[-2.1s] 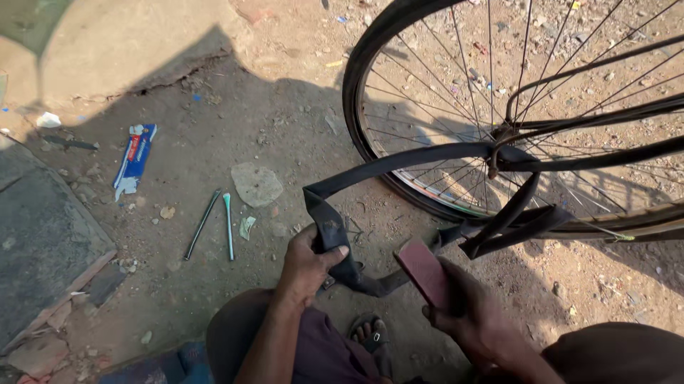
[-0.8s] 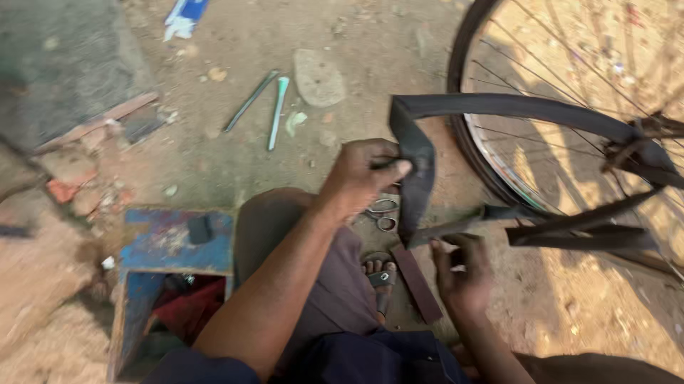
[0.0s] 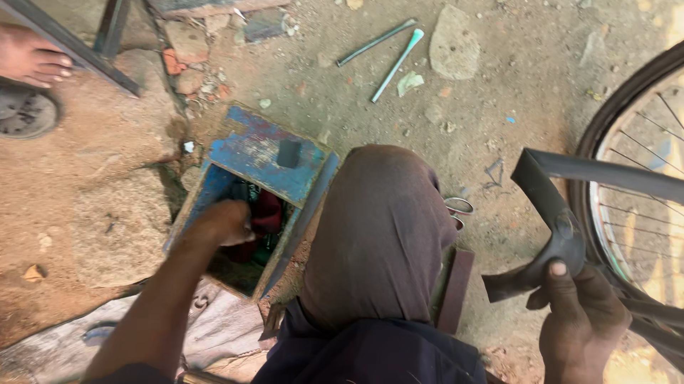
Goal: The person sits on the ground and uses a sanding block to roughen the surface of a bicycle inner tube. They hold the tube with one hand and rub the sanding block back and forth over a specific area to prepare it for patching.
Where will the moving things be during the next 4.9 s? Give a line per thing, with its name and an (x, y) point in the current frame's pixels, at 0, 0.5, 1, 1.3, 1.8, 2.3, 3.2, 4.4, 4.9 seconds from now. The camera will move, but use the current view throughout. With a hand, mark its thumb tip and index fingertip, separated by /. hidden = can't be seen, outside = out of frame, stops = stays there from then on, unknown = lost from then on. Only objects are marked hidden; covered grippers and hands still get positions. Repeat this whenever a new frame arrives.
black rubber bicycle inner tube: (561, 226) (574, 231) (601, 226) (626, 235) (530, 327) (538, 248) (535, 244) (531, 223) (527, 210)
wooden sanding block: (454, 291) (454, 291) (454, 291) (454, 291) (454, 291) (454, 291) (454, 291) (452, 302) (486, 321)
dark red cloth rag: (260, 222) (494, 322) (529, 293) (565, 371) (577, 238) (548, 265) (584, 235) (317, 229) (317, 229)
left hand: (255, 243)/(247, 232) (508, 276)/(513, 280) (589, 268)/(604, 259) (587, 282)/(616, 268) (515, 383)/(519, 381) (537, 298)/(546, 282) (521, 275)/(534, 260) (522, 256)/(529, 238) (523, 253)/(528, 231)
right hand: (556, 265)/(546, 268) (566, 270)/(557, 270) (573, 334)/(549, 277) (579, 361)/(558, 337) (605, 235)/(610, 223) (577, 262)/(575, 247) (621, 231)/(620, 227) (462, 279)/(488, 271) (472, 308)/(496, 300)

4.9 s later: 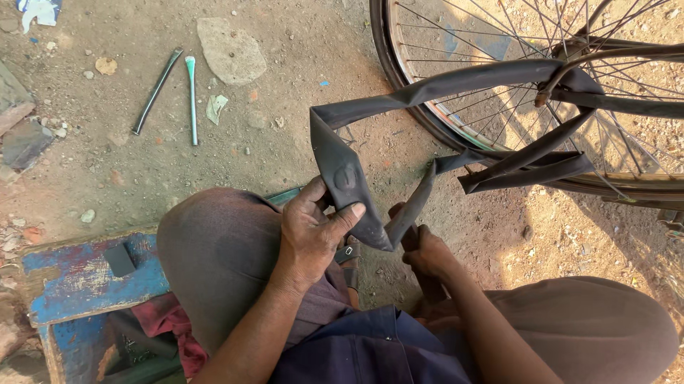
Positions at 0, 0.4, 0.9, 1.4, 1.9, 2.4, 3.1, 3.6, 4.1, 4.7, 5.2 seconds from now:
black rubber bicycle inner tube: (341, 171) (340, 175) (338, 181) (345, 179) (351, 191) (335, 173) (339, 182) (365, 206) (354, 201) (356, 196) (356, 205)
wooden sanding block: (419, 256) (422, 208) (409, 203) (490, 194) (643, 236) (385, 295) (373, 287) (410, 182) (440, 178) (395, 204) (421, 175)
left hand: (361, 209)/(356, 186) (357, 211)/(356, 202) (354, 218)/(351, 203) (360, 214)/(360, 201) (364, 229)/(363, 215) (351, 253)/(354, 238) (348, 243)/(352, 228) (371, 259)/(375, 246) (362, 240)/(361, 231) (368, 252)/(367, 231) (350, 246)/(351, 234)
right hand: (398, 256)/(415, 234) (470, 220)/(472, 204) (384, 225)/(399, 179) (488, 189)/(502, 170) outside/(669, 182) (362, 260)/(387, 185) (363, 252)/(390, 179) (404, 154)/(442, 112) (429, 155)/(471, 111) (382, 187)/(420, 137) (413, 163)/(462, 115)

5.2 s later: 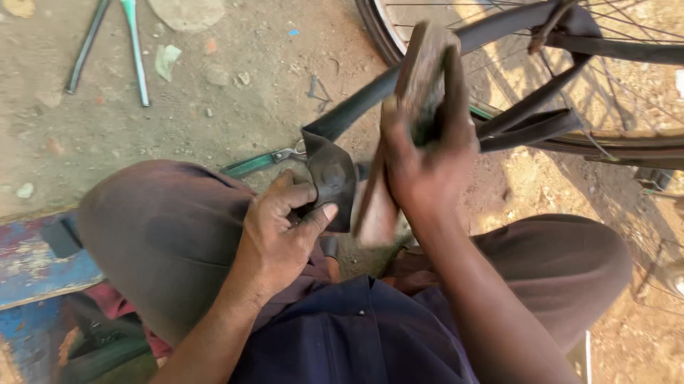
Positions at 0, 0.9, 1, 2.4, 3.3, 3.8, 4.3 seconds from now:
black rubber bicycle inner tube: (331, 171) (319, 145) (333, 167) (311, 154) (351, 189) (339, 184) (317, 147)
wooden sanding block: (403, 133) (356, 270) (378, 165) (347, 279) (399, 158) (431, 151) (364, 277)
left hand: (326, 216)/(327, 202) (329, 225)/(333, 195) (337, 233)/(341, 199) (322, 229)/(324, 209) (348, 242)/(350, 226) (343, 227)/(352, 202) (329, 221)/(335, 201)
right hand: (394, 119)/(449, 63) (330, 235)/(354, 156) (364, 137)/(408, 83) (330, 225)/(361, 140) (400, 115)/(439, 76) (424, 121)/(468, 80) (351, 228)/(377, 149)

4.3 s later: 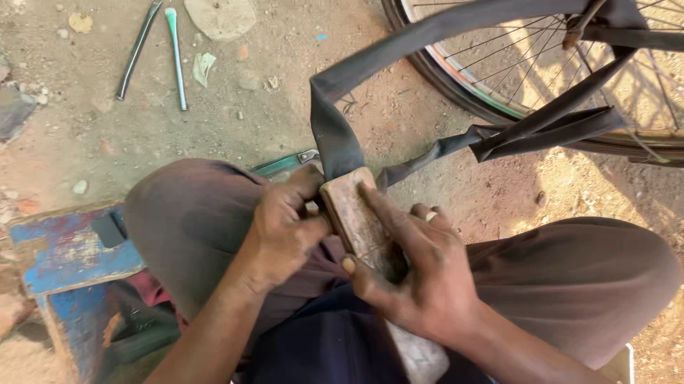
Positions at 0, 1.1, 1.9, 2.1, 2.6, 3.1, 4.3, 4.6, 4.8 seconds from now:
black rubber bicycle inner tube: (339, 147) (332, 173) (337, 146) (374, 193) (341, 173) (351, 153) (378, 187) (339, 136) (367, 191)
wooden sanding block: (383, 275) (397, 259) (379, 274) (454, 120) (402, 247) (392, 220) (422, 161) (387, 256) (465, 134)
left hand: (350, 219)/(356, 200) (344, 222)/(355, 200) (353, 226)/(361, 211) (365, 234)/(373, 217) (348, 221)/(360, 201) (361, 233)/(371, 210) (374, 243)/(385, 223) (360, 233)/(368, 209) (366, 235)/(375, 213)
right hand: (370, 226)/(398, 149) (379, 229)/(402, 145) (367, 199)/(403, 124) (443, 102)/(491, 68) (377, 209)/(415, 139) (384, 183)/(419, 127) (425, 128)/(466, 88) (363, 229)/(398, 148) (454, 119)/(498, 82)

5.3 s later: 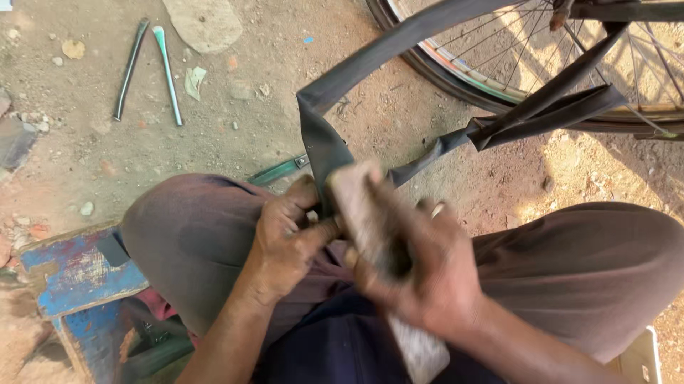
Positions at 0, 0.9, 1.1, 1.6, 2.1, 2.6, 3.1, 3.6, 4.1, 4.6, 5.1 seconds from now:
black rubber bicycle inner tube: (325, 151) (351, 172) (333, 178) (323, 138) (362, 184) (331, 185) (319, 160) (359, 201) (355, 208) (322, 174) (333, 164)
wooden sanding block: (387, 272) (395, 162) (397, 233) (375, 255) (412, 132) (423, 171) (378, 278) (401, 157) (432, 128) (389, 257) (379, 228)
left hand: (348, 227)/(355, 212) (361, 228)/(366, 218) (338, 218)/(341, 207) (341, 226)/(353, 211) (360, 230)/(367, 217) (343, 230)/(351, 203) (339, 240)/(351, 209) (362, 268)/(375, 237) (346, 266)/(360, 228) (342, 252)/(343, 197) (351, 253)/(351, 209)
right hand: (365, 245)/(384, 167) (380, 134)/(423, 75) (373, 196)/(411, 118) (350, 221)/(377, 142) (406, 111)/(456, 65) (403, 134)/(454, 78) (371, 171)/(407, 104) (385, 121)/(431, 71) (437, 91)/(490, 51) (365, 217)/(404, 135) (358, 188)/(394, 123)

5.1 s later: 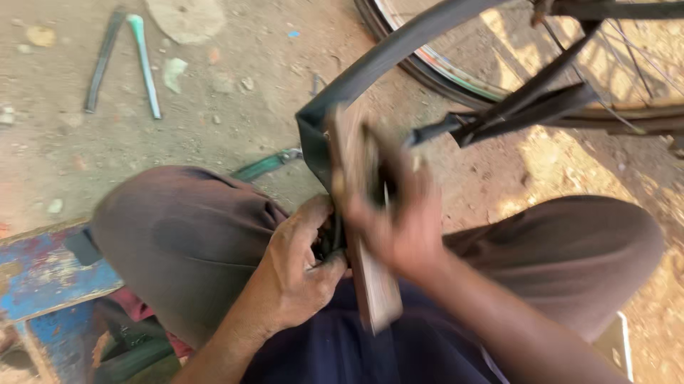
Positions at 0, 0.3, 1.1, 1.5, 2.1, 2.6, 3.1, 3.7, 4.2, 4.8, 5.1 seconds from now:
black rubber bicycle inner tube: (317, 155) (309, 170) (314, 152) (313, 148) (343, 184) (304, 158) (330, 157) (316, 176) (308, 135) (335, 188) (347, 175)
wooden sanding block: (363, 219) (373, 253) (361, 278) (370, 246) (409, 132) (366, 262) (375, 197) (397, 191) (359, 256) (410, 122) (395, 121)
left hand: (335, 245)/(335, 201) (327, 233)/(321, 201) (336, 234)/(335, 215) (345, 243)/(350, 224) (345, 230)/(355, 208) (324, 222)/(325, 201) (341, 230)/(341, 214) (328, 212)/(326, 192) (329, 223)/(333, 205) (329, 223)/(332, 201) (340, 233)/(340, 212)
right hand: (343, 178)/(378, 112) (356, 175)/(392, 113) (343, 227)/(371, 153) (362, 181)/(396, 118) (394, 116)/(444, 67) (339, 218)/(374, 139) (358, 152)/(393, 95) (386, 151)/(422, 93) (342, 188)/(371, 117) (409, 93)/(456, 58) (392, 76)/(433, 47)

